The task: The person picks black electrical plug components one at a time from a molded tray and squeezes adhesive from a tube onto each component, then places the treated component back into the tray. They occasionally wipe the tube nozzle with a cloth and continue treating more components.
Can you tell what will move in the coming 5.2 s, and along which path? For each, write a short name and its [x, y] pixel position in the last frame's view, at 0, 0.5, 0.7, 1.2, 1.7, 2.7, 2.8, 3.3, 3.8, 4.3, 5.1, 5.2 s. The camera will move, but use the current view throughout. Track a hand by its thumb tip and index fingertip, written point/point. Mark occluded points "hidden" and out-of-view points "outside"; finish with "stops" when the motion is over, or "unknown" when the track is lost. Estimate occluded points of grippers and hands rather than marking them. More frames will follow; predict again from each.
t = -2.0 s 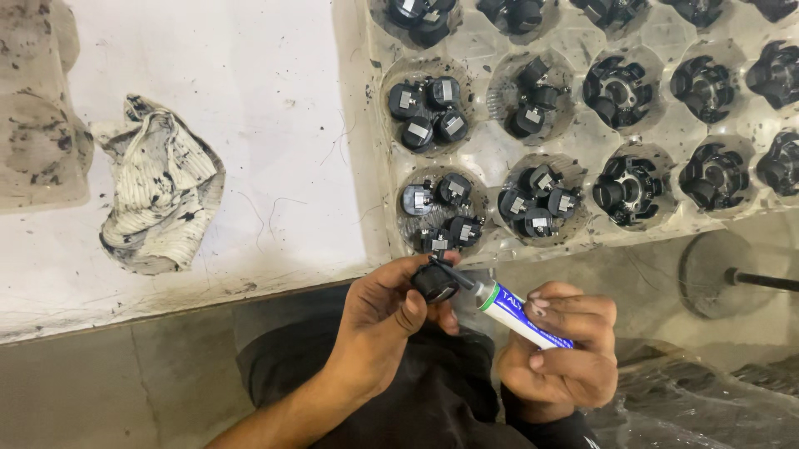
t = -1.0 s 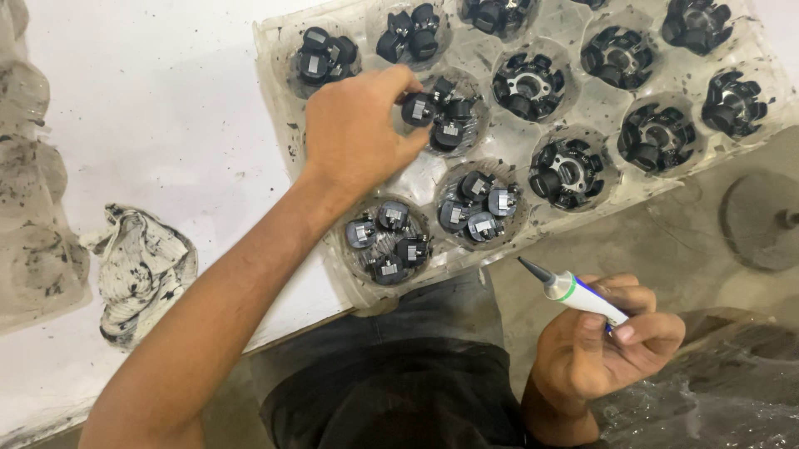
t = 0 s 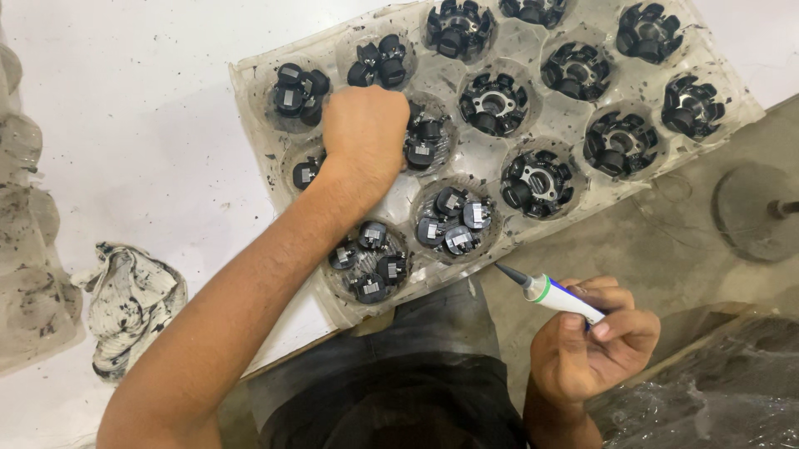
white and blue adhesive tube: [561, 299] [512, 303] [485, 364] [520, 368] [435, 377] [422, 382] [422, 383] [414, 390] [416, 390] [412, 385] [499, 366] [527, 361]
black round plug component: [421, 153] [386, 184] [370, 198] [328, 236] [289, 359] [294, 359] [292, 358] [313, 354] [299, 377] [305, 383] [271, 315] [277, 238]
left hand: [378, 131]/[383, 128] [415, 139]/[380, 111] [383, 167]/[353, 138] [338, 265]/[330, 205] [325, 373]/[299, 326] [327, 375]/[304, 318] [325, 372]/[300, 316] [338, 372]/[328, 313] [314, 392]/[320, 327] [313, 403]/[339, 337] [309, 326]/[288, 270] [311, 253]/[292, 203]
right hand: [570, 312]/[600, 327] [518, 317]/[547, 334] [486, 376]/[518, 395] [526, 378]/[553, 397] [446, 381]/[488, 398] [437, 376]/[454, 417] [442, 375]/[455, 415] [421, 408]/[444, 431] [423, 390]/[461, 422] [433, 386]/[446, 426] [495, 377]/[545, 392] [523, 371]/[569, 389]

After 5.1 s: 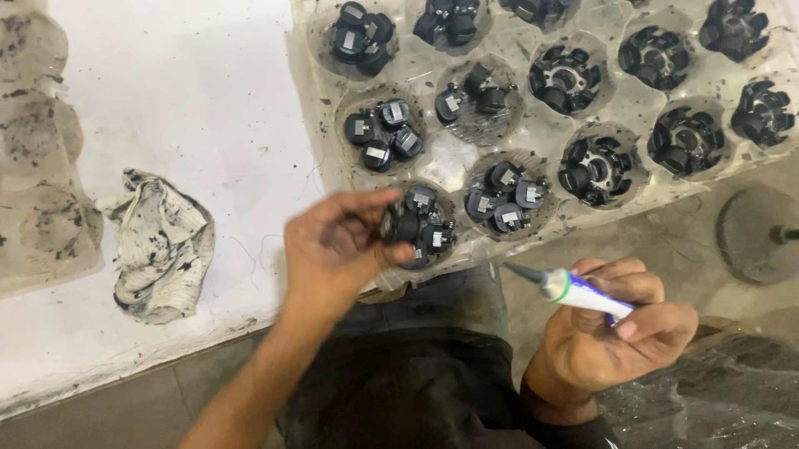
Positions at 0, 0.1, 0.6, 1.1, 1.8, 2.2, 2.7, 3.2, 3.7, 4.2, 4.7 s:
white and blue adhesive tube: [583, 293] [605, 292] [594, 300] [594, 295] [593, 281] [525, 274] [490, 318] [491, 324] [490, 324] [491, 320] [500, 323]
black round plug component: [401, 224] [407, 160] [476, 132] stops
black round plug component: [492, 100] [492, 100] hidden hidden [537, 72] [393, 220] [386, 289] [389, 290] [393, 288] [392, 280] [412, 303]
left hand: [410, 247]/[395, 195] [412, 185]/[402, 136] [443, 139]/[476, 119] [474, 122]/[484, 101] [527, 86]/[515, 70] [374, 229]/[367, 211] [404, 305]/[382, 258] [400, 301]/[391, 255] [407, 306]/[395, 253] [408, 300]/[390, 251] [408, 323]/[417, 275]
right hand: [583, 299]/[620, 317] [604, 298]/[639, 318] [601, 310]/[633, 331] [599, 307]/[628, 325] [598, 295]/[623, 310] [528, 290]/[561, 293] [492, 325]/[530, 341] [499, 321]/[528, 348] [500, 332]/[520, 352] [509, 327]/[521, 350] [503, 327]/[532, 355]

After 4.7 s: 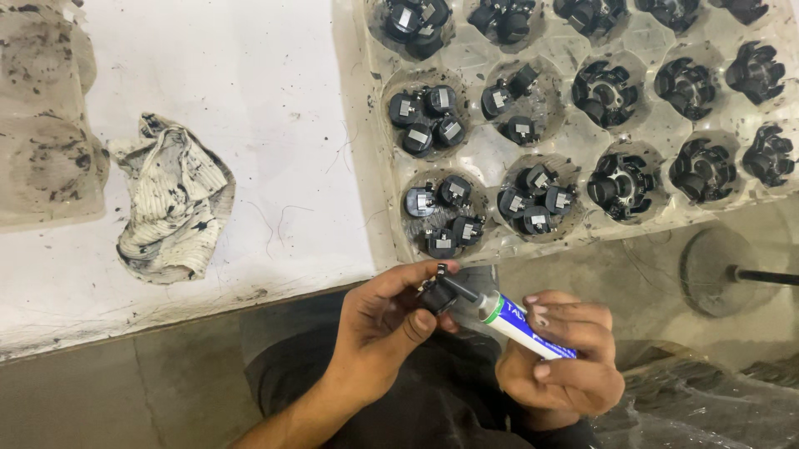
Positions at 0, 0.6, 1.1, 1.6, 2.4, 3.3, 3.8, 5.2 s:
white and blue adhesive tube: [516, 323] [510, 316] [505, 315] [648, 316] [621, 317] [585, 324] [559, 310] [516, 328]
black round plug component: [438, 293] [432, 287] [428, 285] [519, 112] hidden [544, 113] stops
black round plug component: [523, 80] [523, 80] [523, 80] [523, 80] hidden hidden [435, 263] [427, 283]
left hand: [429, 313]/[440, 266] [422, 308]/[434, 261] [409, 294]/[441, 268] [511, 139]/[502, 93] [508, 129]/[508, 91] [503, 65]/[509, 38] [406, 246]/[433, 227] [431, 305]/[426, 254]
right hand: [517, 327]/[546, 356] [521, 321]/[536, 353] [515, 320]/[535, 354] [651, 318]/[680, 355] [628, 322]/[648, 351] [589, 336]/[613, 356] [554, 322]/[593, 334] [532, 320]/[550, 355]

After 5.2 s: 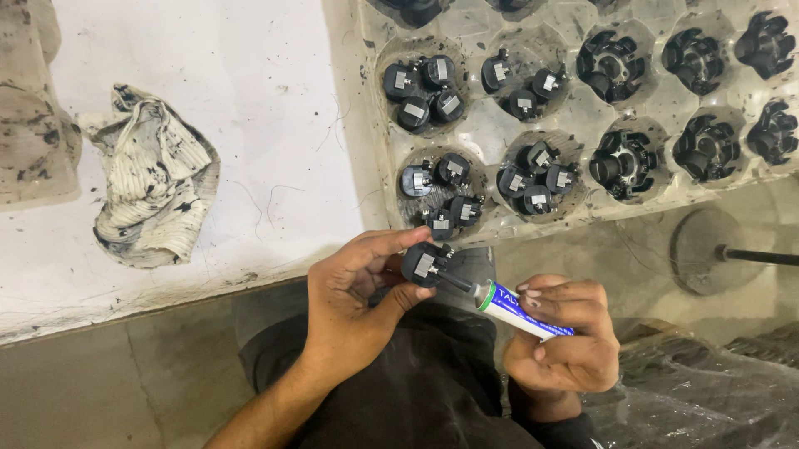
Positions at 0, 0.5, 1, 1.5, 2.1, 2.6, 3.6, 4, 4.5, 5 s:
white and blue adhesive tube: [513, 309] [507, 313] [516, 312] [509, 311] [496, 303] [589, 304] [553, 300] [436, 326] [322, 225] [282, 221]
stained white cloth: [155, 181] [155, 181] [155, 181] [155, 181] [155, 181] [155, 181] [155, 181] [155, 181] [176, 164] [207, 215]
black round plug component: [423, 264] [417, 261] [427, 277] [431, 283] [419, 278] [506, 35] [525, 45] stops
left hand: [427, 288]/[422, 235] [420, 285]/[415, 230] [430, 301]/[427, 247] [422, 306]/[427, 259] [404, 297]/[425, 257] [481, 54]/[518, 2] [458, 17]/[485, 9] [131, 216]/[149, 190] [132, 179]/[156, 167] [213, 244]/[197, 244]
right hand: [530, 301]/[548, 336] [522, 319]/[539, 345] [524, 314]/[553, 337] [525, 309]/[539, 341] [507, 300]/[532, 335] [595, 311]/[620, 336] [554, 308]/[582, 330] [441, 327]/[477, 342] [335, 239]/[361, 245] [294, 228]/[319, 224]

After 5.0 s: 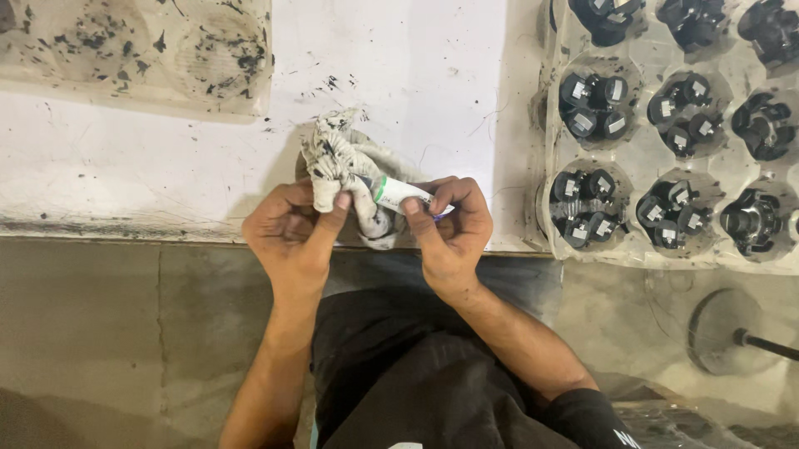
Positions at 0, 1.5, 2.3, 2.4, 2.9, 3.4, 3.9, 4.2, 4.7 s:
white and blue adhesive tube: [402, 196] [374, 252] [401, 236] [401, 239] [391, 272] [395, 278] [397, 280] [402, 277] [407, 285]
stained white cloth: [347, 172] [344, 223] [373, 229] [371, 229] [359, 230] [370, 240] [371, 235] [378, 236] [383, 237]
left hand: [340, 201]/[325, 196] [309, 237]/[303, 239] [343, 297]/[358, 269] [341, 294]/[357, 266] [330, 233]/[324, 237] [346, 249]/[339, 242] [347, 240]/[345, 241] [358, 243]/[355, 237] [363, 242]/[360, 235]
right hand: [411, 205]/[437, 207] [421, 252]/[418, 228] [412, 232]/[392, 227] [412, 235]/[391, 231] [417, 306]/[402, 278] [409, 298]/[399, 299] [412, 288]/[402, 303] [402, 303]/[401, 301] [419, 281]/[419, 300]

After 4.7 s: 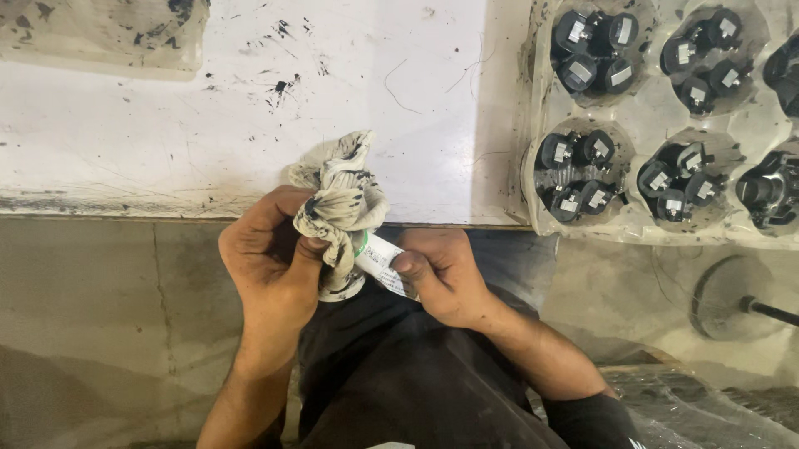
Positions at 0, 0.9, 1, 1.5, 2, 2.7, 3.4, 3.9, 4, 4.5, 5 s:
white and blue adhesive tube: [382, 261] [379, 260] [380, 266] [376, 256] [390, 276] [406, 283] [402, 275] [413, 283] [412, 283] [423, 288] [423, 254]
stained white cloth: [340, 212] [338, 211] [336, 212] [320, 199] [347, 195] [364, 214] [367, 193] [389, 219] [380, 213] [377, 218] [365, 222]
left hand: [328, 216]/[327, 207] [326, 222]/[324, 213] [324, 222]/[323, 218] [315, 211]/[313, 210] [329, 201]/[330, 175] [354, 228]/[349, 219] [356, 204]/[358, 188] [377, 227]/[376, 217] [375, 221]/[376, 207] [369, 236]/[363, 221] [348, 257]/[348, 246]
right hand: [397, 256]/[400, 275] [385, 278]/[375, 281] [393, 270]/[378, 283] [409, 287]/[382, 273] [418, 335]/[391, 316] [424, 310]/[393, 309] [417, 347]/[424, 320] [426, 308]/[445, 314] [426, 324]/[439, 322] [455, 364]/[447, 300] [434, 269]/[432, 233]

